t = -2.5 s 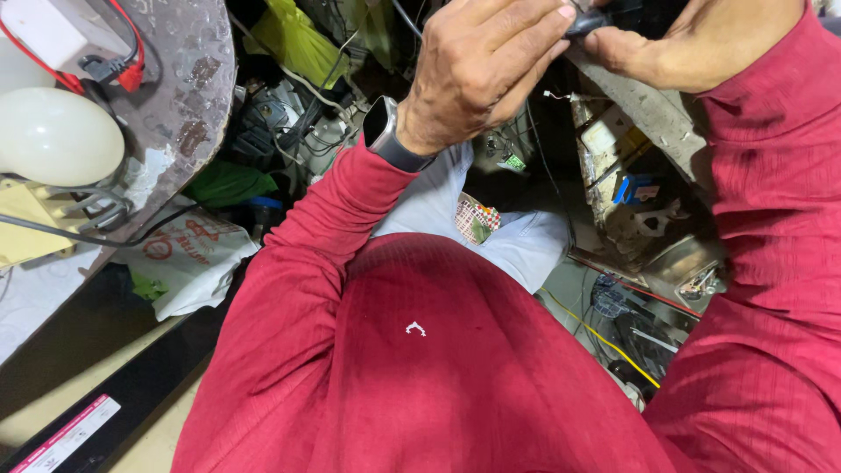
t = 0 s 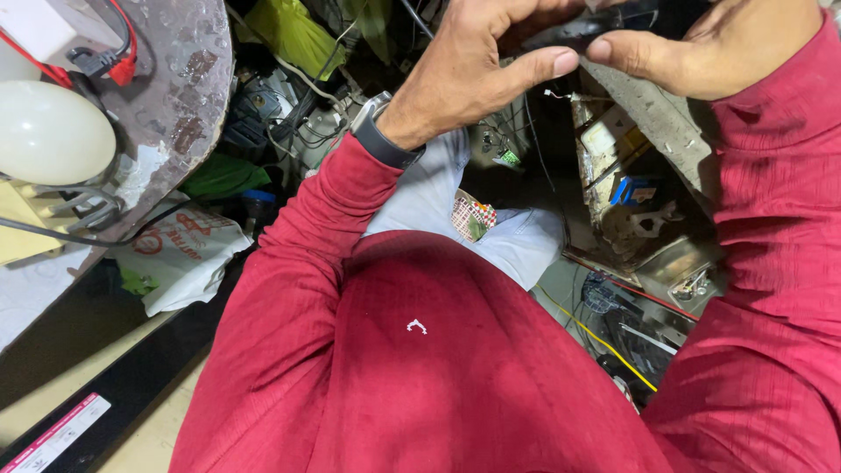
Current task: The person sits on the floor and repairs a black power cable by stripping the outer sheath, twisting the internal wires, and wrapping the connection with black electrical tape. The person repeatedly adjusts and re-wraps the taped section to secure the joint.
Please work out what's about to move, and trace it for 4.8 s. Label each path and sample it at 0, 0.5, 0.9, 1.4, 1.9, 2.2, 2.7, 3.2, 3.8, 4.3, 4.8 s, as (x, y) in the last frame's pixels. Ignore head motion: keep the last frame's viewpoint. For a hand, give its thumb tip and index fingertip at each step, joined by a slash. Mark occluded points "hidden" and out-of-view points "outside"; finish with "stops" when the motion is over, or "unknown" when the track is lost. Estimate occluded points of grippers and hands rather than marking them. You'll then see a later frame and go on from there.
black power cable with taped joint: (578, 29) (565, 32) (564, 40) (561, 39) (559, 45) (572, 38) (564, 44) (575, 41) (582, 28) (564, 11) (575, 9)
left hand: (569, 62)/(575, 0) (563, 56)/(578, 11) (563, 67)/(569, 17) (565, 67)/(569, 16) (573, 61)/(575, 19) (565, 61)/(572, 12) (565, 70)/(567, 28) (566, 72)/(572, 11) (576, 53)/(576, 0) (558, 42)/outside (556, 27)/(569, 19)
right hand: (608, 49)/(615, 16) (605, 39)/(600, 18) (607, 39)/(613, 22) (604, 33)/(610, 16) (585, 35)/(593, 14) (606, 20)/(604, 6) (597, 34)/(598, 22) (598, 64)/(595, 12) (599, 58)/(595, 16) (614, 16)/(613, 2) (619, 6)/(619, 8)

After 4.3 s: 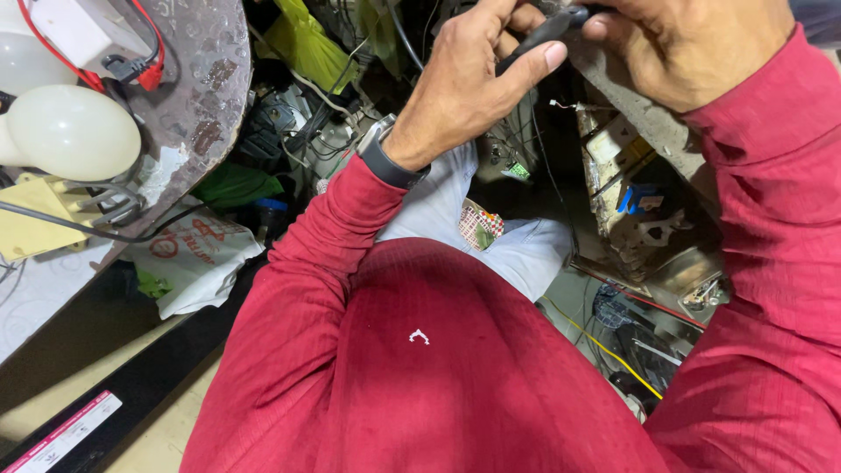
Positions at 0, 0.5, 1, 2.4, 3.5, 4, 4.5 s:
left hand: (557, 53)/(549, 1) (555, 39)/(568, 30) (562, 38)/(576, 46) (552, 36)/(571, 32) (546, 33)/(566, 37) (544, 38)/(568, 22) (553, 66)/(546, 22)
right hand: (611, 27)/(610, 14) (617, 17)/(616, 19) (594, 45)/(593, 11) (596, 41)/(584, 20) (602, 23)/(605, 18) (588, 56)/(592, 33) (596, 54)/(613, 24)

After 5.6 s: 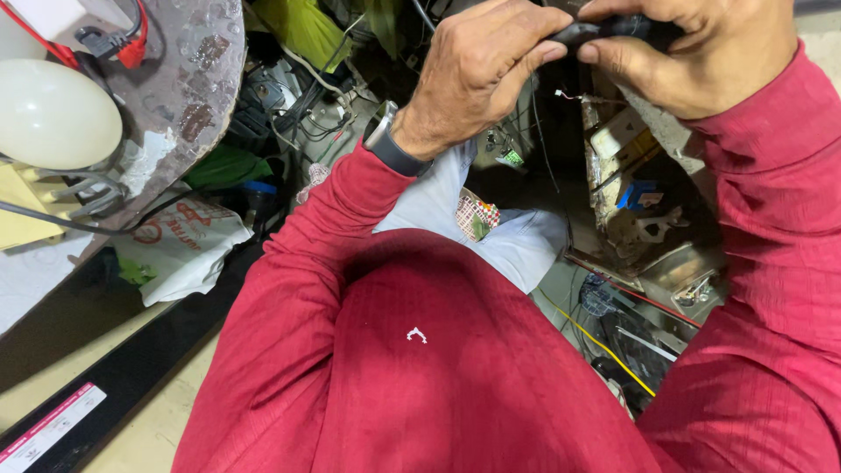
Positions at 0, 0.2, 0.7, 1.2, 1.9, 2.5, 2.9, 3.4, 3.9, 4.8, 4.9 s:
left hand: (555, 55)/(556, 22) (553, 77)/(548, 9) (568, 58)/(572, 19) (554, 26)/(561, 14) (557, 12)/(578, 20) (558, 22)/(577, 25) (568, 38)/(574, 57) (568, 55)/(568, 20) (565, 52)/(564, 2) (558, 44)/(560, 6) (566, 43)/(568, 16)
right hand: (593, 60)/(600, 23) (594, 63)/(604, 27) (611, 61)/(621, 25) (605, 59)/(618, 28) (606, 65)/(618, 30) (609, 61)/(613, 23) (613, 60)/(608, 36) (606, 59)/(619, 18) (612, 58)/(619, 28) (615, 56)/(612, 28) (614, 57)/(610, 29)

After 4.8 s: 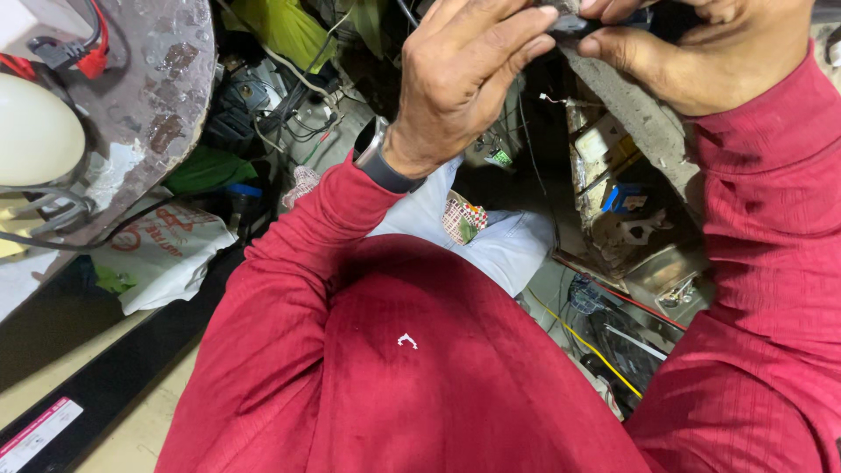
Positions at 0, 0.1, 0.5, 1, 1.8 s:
black power cable with taped joint: (569, 25) (576, 28) (570, 31) (564, 39) (590, 13)
left hand: (547, 46)/(547, 8) (555, 44)/(556, 17) (539, 51)/(541, 11) (547, 31)/(564, 43) (573, 17)/(580, 24)
right hand: (606, 56)/(603, 29) (604, 57)/(600, 30) (606, 55)/(599, 26) (607, 43)/(587, 36) (602, 29)/(615, 8)

